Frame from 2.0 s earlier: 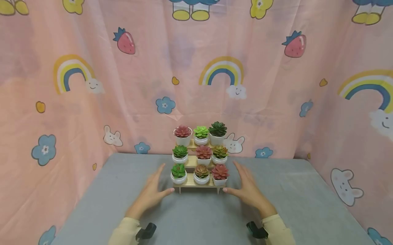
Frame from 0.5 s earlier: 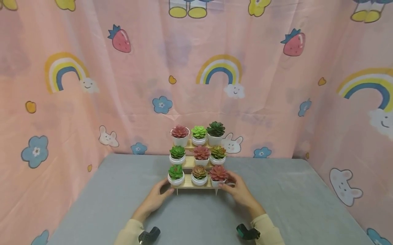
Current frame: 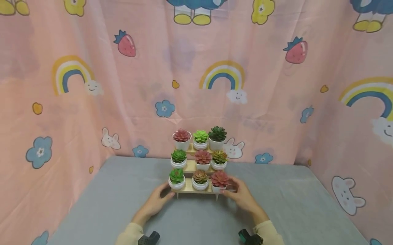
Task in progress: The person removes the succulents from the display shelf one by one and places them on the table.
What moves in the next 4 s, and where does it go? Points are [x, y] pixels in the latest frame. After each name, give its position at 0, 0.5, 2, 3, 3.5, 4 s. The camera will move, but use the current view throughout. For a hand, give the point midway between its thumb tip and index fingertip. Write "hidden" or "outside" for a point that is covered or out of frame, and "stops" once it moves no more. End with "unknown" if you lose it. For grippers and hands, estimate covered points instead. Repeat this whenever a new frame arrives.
red succulent in square white pot: [219, 182] [220, 182] [242, 170] [239, 178] [239, 179] [242, 180]
right hand: [227, 182] [228, 183] [248, 171] [247, 178] stops

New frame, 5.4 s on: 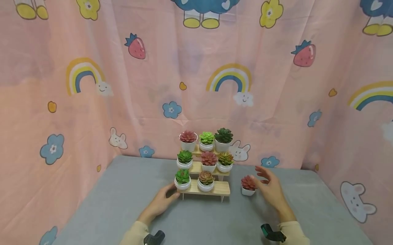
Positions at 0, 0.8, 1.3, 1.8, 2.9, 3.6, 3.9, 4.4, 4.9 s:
orange-brown succulent in round white pot: [206, 181] [206, 181] [206, 181] [206, 181] [215, 182] [232, 175] [241, 172] [256, 170] [266, 173]
right hand: [257, 170] [226, 181] [215, 181] [213, 181] [221, 181] [238, 175] [247, 171] [262, 169] [271, 172]

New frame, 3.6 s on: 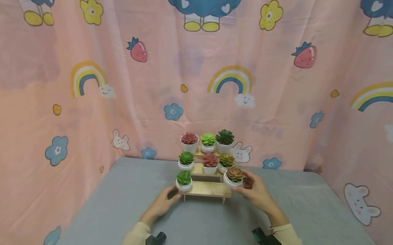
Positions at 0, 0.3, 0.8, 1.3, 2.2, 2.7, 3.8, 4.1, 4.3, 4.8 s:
orange-brown succulent in round white pot: [233, 177] [243, 174] [258, 171] [267, 175] [270, 180] [270, 182] [269, 191] stops
right hand: [239, 176] [248, 173] [264, 171] [273, 174] [276, 180] [276, 182] [275, 190] [274, 190] [274, 190] [279, 182]

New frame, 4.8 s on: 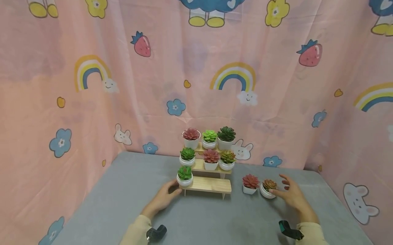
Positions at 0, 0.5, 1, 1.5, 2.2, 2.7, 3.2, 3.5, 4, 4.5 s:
green succulent in round white pot: [185, 176] [185, 176] [185, 176] [185, 176] [185, 176] [185, 176] [185, 175] [185, 175] [188, 179] [195, 181]
right hand: [279, 180] [274, 171] [260, 172] [240, 176] [210, 178] [196, 175] [192, 175] [191, 176] [194, 178] [200, 181]

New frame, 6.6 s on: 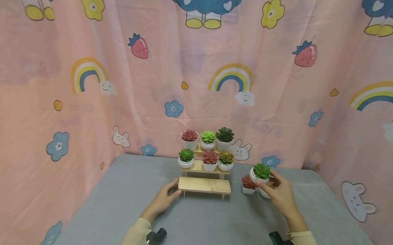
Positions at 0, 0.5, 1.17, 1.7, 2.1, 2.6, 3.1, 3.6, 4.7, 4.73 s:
green succulent in round white pot: [260, 174] [273, 174] [284, 176] [290, 181] [289, 185] [288, 189] stops
right hand: [266, 173] [278, 173] [288, 176] [294, 180] [294, 185] [294, 188] [292, 190] [293, 190] [278, 172] [276, 172]

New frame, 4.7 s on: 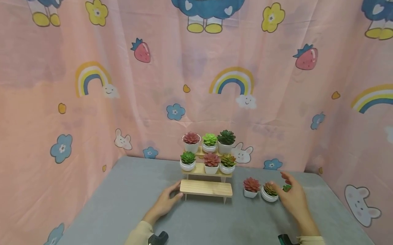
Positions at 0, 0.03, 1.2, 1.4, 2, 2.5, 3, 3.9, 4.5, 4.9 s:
right hand: [280, 174] [278, 175] [254, 179] [252, 177] [245, 167] [238, 162] [235, 161] [233, 162] [234, 163] [238, 163]

